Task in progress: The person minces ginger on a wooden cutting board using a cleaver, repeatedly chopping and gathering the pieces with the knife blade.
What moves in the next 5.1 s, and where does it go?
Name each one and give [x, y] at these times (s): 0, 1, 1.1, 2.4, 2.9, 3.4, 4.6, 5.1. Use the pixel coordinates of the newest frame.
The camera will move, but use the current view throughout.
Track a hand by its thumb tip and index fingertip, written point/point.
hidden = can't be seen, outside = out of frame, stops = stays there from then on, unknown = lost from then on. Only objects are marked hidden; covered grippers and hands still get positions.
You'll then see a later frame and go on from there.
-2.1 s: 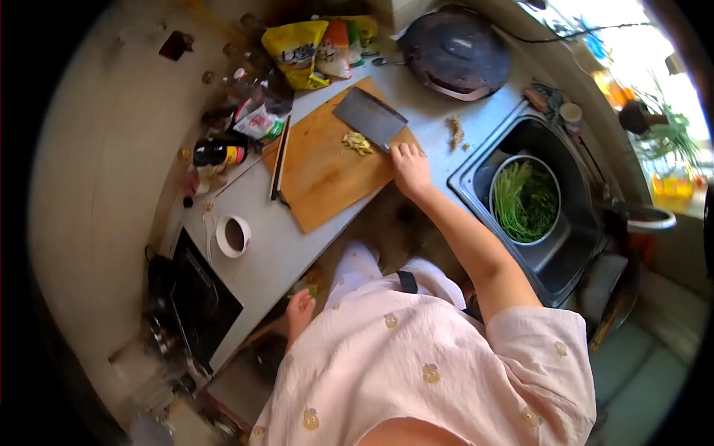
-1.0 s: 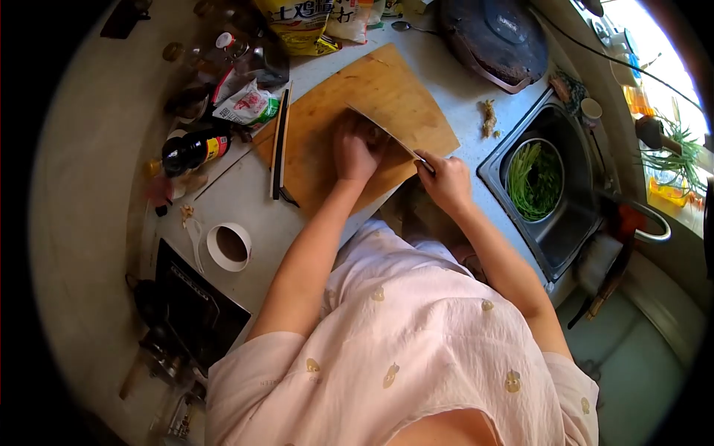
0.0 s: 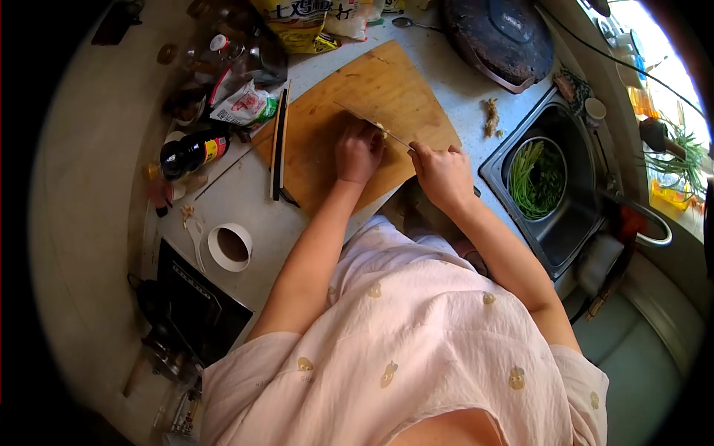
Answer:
steel cleaver with black handle: [383, 129] [381, 132] [381, 134] [371, 134] [371, 131] [372, 132] [365, 135] [367, 136]
left hand: [377, 137]/[377, 133] [377, 141]/[376, 135] [376, 143]/[375, 137] [369, 146]/[369, 141] [362, 150]/[359, 142] [363, 155]/[364, 149] [369, 146]/[366, 140] [368, 151]/[368, 143]
right hand: [413, 155]/[418, 153] [419, 158]/[423, 161] [411, 159]/[419, 159] [397, 163]/[407, 165] [401, 157]/[409, 157] [401, 158]/[411, 159] [408, 161]/[408, 159] [410, 162]/[410, 160]

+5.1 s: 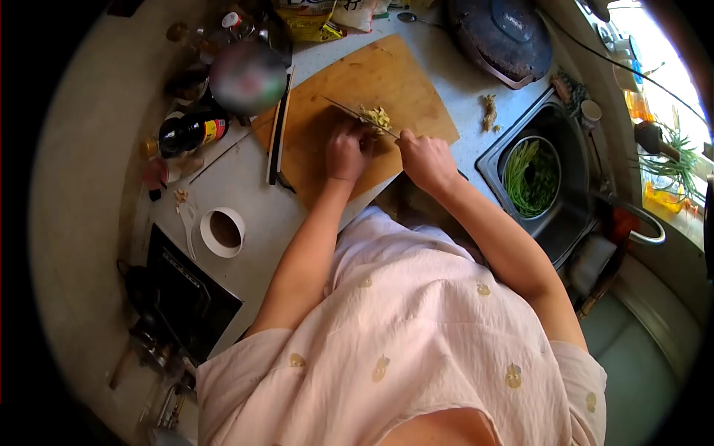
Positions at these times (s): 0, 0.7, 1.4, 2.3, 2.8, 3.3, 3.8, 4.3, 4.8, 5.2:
steel cleaver with black handle: [368, 122] [364, 128] [363, 126] [381, 113] [367, 129] [371, 121] [377, 108] [370, 119] stops
left hand: [368, 138]/[368, 130] [363, 137]/[363, 132] [361, 140]/[363, 137] [364, 138]/[357, 128] [364, 139]/[360, 139] [366, 132]/[367, 129] [377, 127]/[362, 116] [342, 130]/[354, 90] stops
right hand: [409, 149]/[409, 146] [402, 157]/[404, 154] [402, 158]/[404, 156] [407, 142]/[414, 146] [408, 156]/[409, 154] [410, 146]/[413, 145] [417, 136]/[418, 136] [406, 135]/[410, 134] [408, 127]/[408, 122] [407, 128]/[407, 124]

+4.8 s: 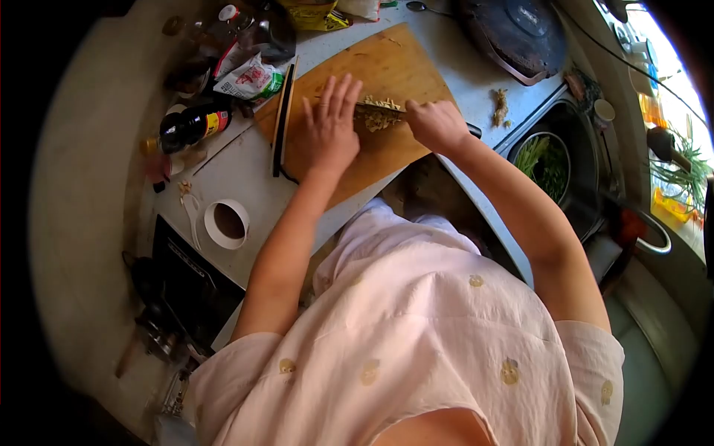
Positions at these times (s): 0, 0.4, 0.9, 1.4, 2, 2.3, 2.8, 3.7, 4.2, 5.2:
steel cleaver with black handle: [377, 109] [376, 109] [373, 111] [371, 120] [366, 128] [359, 129] [363, 135] [372, 109] [382, 116] [365, 134]
left hand: [344, 124]/[360, 82] [343, 124]/[354, 83] [343, 127]/[353, 88] [337, 128]/[347, 91] [334, 139]/[348, 103] [324, 139]/[332, 102] [326, 147]/[337, 110] [346, 126]/[353, 87] [352, 125]/[367, 92] [332, 146]/[342, 111]
right hand: [415, 121]/[416, 116] [414, 122]/[415, 118] [412, 126]/[413, 122] [408, 131]/[409, 125] [405, 145]/[406, 139] [395, 144]/[395, 140] [398, 148]/[398, 144] [411, 116]/[414, 113] [413, 122]/[418, 117] [403, 147]/[405, 143]

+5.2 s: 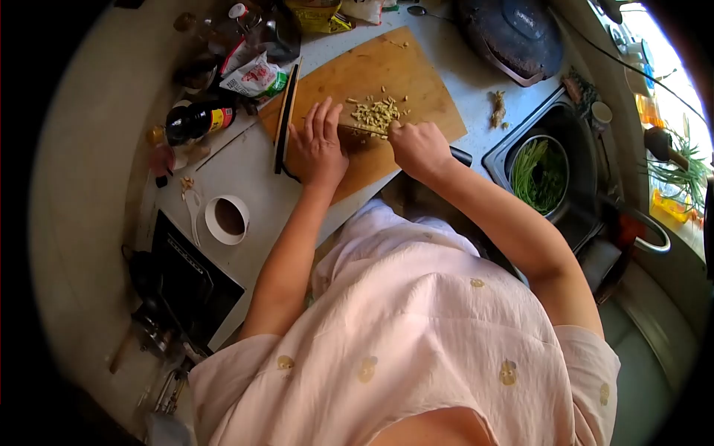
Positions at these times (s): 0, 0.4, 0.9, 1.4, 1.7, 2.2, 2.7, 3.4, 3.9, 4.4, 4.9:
steel cleaver with black handle: [365, 132] [371, 115] [376, 122] [384, 84] [379, 118] [372, 117] [376, 129] [378, 134] [379, 143] [374, 139] [384, 100]
left hand: [333, 143]/[343, 108] [338, 134]/[347, 96] [341, 131]/[357, 101] [343, 112]/[358, 73] [339, 145]/[353, 106] [338, 133]/[347, 97] [345, 142]/[355, 112] [402, 41]/[401, 33] [386, 88]/[389, 87] [360, 79]/[367, 76] [371, 114]/[367, 78]
right hand: [402, 145]/[403, 140] [412, 126]/[410, 122] [412, 137]/[412, 133] [418, 96]/[417, 90] [411, 128]/[413, 126] [409, 131]/[410, 127] [412, 140]/[413, 136] [420, 150]/[417, 147] [428, 154]/[425, 150] [423, 151]/[421, 147] [412, 109]/[420, 106]

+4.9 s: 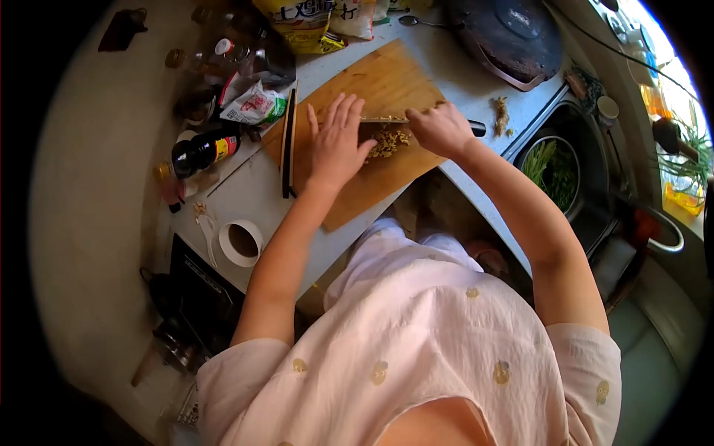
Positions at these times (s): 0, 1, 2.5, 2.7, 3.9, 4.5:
steel cleaver with black handle: [382, 120] [370, 131] [364, 131] [376, 141] [390, 147] [378, 141]
left hand: [370, 136]/[361, 101] [347, 156]/[348, 114] [341, 155]/[338, 114] [349, 157]/[352, 118] [362, 161]/[376, 124] [361, 168]/[357, 121]
right hand: [412, 127]/[419, 123] [412, 132]/[412, 128] [406, 133]/[410, 136] [413, 146]/[414, 145] [424, 156]/[426, 152] [403, 150]/[403, 141]

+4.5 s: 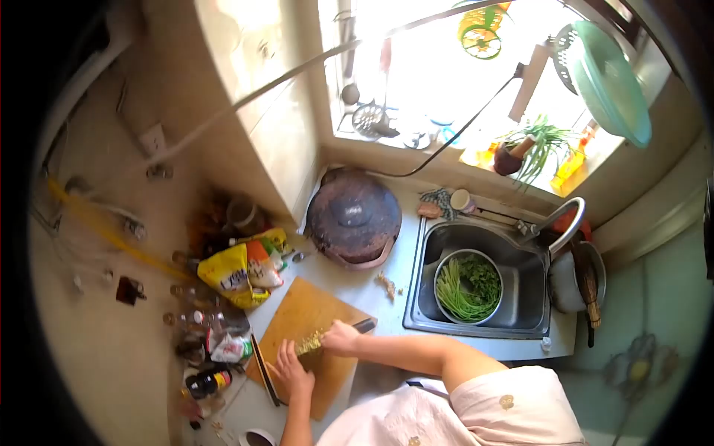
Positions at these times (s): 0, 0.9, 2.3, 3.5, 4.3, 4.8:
steel cleaver with black handle: [312, 350] [309, 342] [307, 354] [303, 351] [310, 357] [334, 349]
left hand: [311, 370]/[292, 344] [316, 368]/[291, 342] [317, 370]/[292, 347] [307, 364]/[284, 342] [312, 378]/[294, 357] [341, 368]/[318, 349]
right hand: [332, 348]/[330, 343] [331, 343]/[329, 337] [324, 349]/[325, 342] [317, 338]/[320, 337] [329, 347]/[330, 344] [346, 335]/[348, 329]

